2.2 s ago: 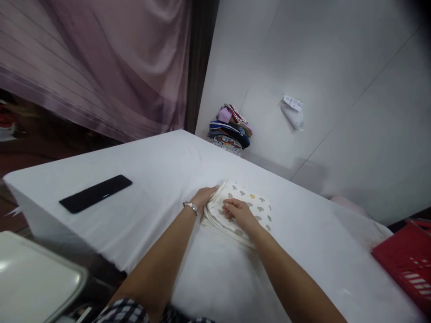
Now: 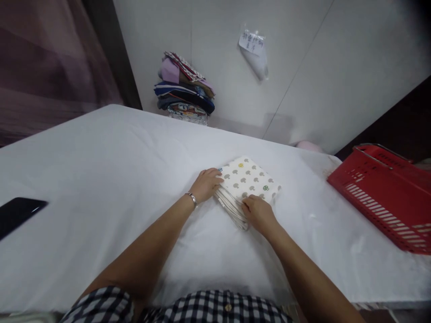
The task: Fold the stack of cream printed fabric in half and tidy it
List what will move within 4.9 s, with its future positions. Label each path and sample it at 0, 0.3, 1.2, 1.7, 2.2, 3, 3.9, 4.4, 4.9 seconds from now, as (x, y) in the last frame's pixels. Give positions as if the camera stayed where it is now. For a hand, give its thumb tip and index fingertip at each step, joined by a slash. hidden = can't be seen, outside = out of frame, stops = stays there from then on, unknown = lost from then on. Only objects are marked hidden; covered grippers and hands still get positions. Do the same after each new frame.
left hand: (219, 185)/(225, 184) (219, 186)/(225, 185) (218, 186)/(226, 184) (222, 184)/(227, 183) (218, 187)/(221, 189) (216, 192)/(222, 190) (221, 188)/(222, 191) (220, 189)/(221, 191) (223, 196)/(224, 199)
right hand: (245, 204)/(246, 210) (243, 207)/(244, 206) (249, 207)/(245, 204) (249, 205)/(243, 206) (243, 213)/(240, 215) (244, 211)/(242, 213) (241, 211)/(241, 214) (243, 211)/(243, 215) (244, 206)/(243, 210)

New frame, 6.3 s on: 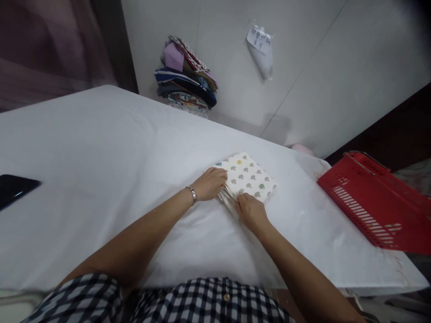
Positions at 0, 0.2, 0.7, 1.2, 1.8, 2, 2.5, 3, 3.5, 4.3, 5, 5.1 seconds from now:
left hand: (223, 184)/(224, 189) (223, 184)/(223, 189) (224, 183)/(224, 188) (226, 188)/(223, 195) (230, 189)/(223, 195) (229, 189)/(222, 195) (229, 190)/(222, 196) (228, 190)/(222, 197) (226, 192)/(222, 197) (224, 194)/(221, 197) (228, 189)/(221, 197) (228, 189)/(221, 197)
right hand: (237, 202)/(239, 204) (238, 201)/(239, 204) (235, 200)/(237, 202) (239, 198)/(240, 202) (234, 198)/(238, 200) (232, 191)/(234, 194) (233, 190)/(230, 194) (235, 188)/(233, 193) (232, 192)/(233, 196) (230, 193)/(229, 196) stops

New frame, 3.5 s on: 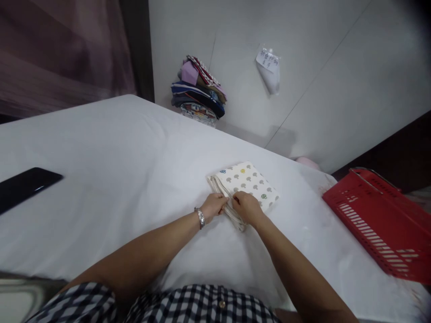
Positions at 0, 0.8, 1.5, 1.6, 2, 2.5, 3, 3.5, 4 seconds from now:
right hand: (235, 200)/(235, 204) (233, 201)/(232, 204) (231, 203)/(230, 205) (234, 202)/(230, 205) (225, 186)/(223, 187) (225, 189)/(224, 188) (223, 189)/(222, 192) (230, 195)/(229, 197) (227, 203)/(227, 198)

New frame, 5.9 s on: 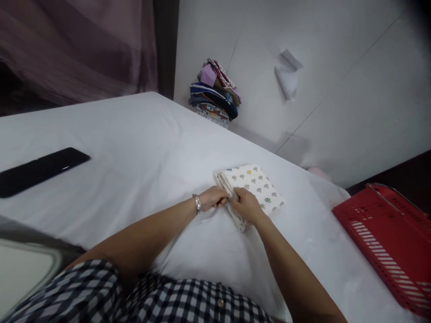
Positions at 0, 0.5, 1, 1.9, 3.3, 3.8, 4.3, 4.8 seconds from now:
left hand: (230, 196)/(225, 199) (229, 198)/(225, 202) (230, 197)/(226, 204) (227, 195)/(219, 200) (235, 183)/(231, 192) (230, 185)/(225, 190) (232, 186)/(229, 189) (233, 186)/(232, 189)
right hand: (232, 198)/(233, 198) (235, 197)/(232, 197) (235, 196)/(231, 196) (238, 196)/(237, 199) (233, 198)/(231, 189) (227, 214)/(225, 195) (257, 235)/(252, 223) (251, 221)/(246, 214)

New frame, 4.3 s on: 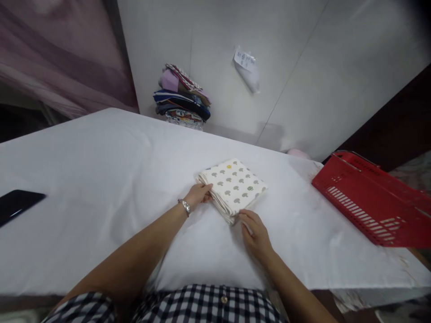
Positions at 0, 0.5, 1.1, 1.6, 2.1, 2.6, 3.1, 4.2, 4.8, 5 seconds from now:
right hand: (245, 225)/(238, 214) (237, 213)/(232, 208) (231, 208)/(231, 213) (229, 210)/(231, 215) (235, 205)/(235, 210) (231, 211)/(229, 213) (232, 210)/(230, 212) (233, 213)/(231, 215) (238, 209)/(235, 213) (233, 214)/(231, 219)

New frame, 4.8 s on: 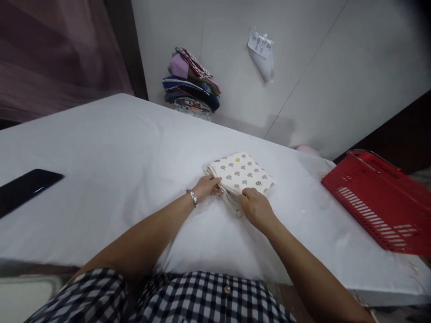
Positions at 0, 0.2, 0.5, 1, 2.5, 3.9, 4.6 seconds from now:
left hand: (224, 179)/(221, 182) (223, 179)/(220, 182) (223, 179)/(220, 182) (219, 179)/(217, 182) (217, 178)/(215, 177) (219, 180)/(217, 177) (212, 170)/(207, 172)
right hand: (245, 203)/(241, 207) (240, 208)/(237, 212) (240, 209)/(237, 213) (236, 202)/(232, 204) (231, 165)/(231, 156) (228, 211)/(226, 192) (232, 212)/(226, 201)

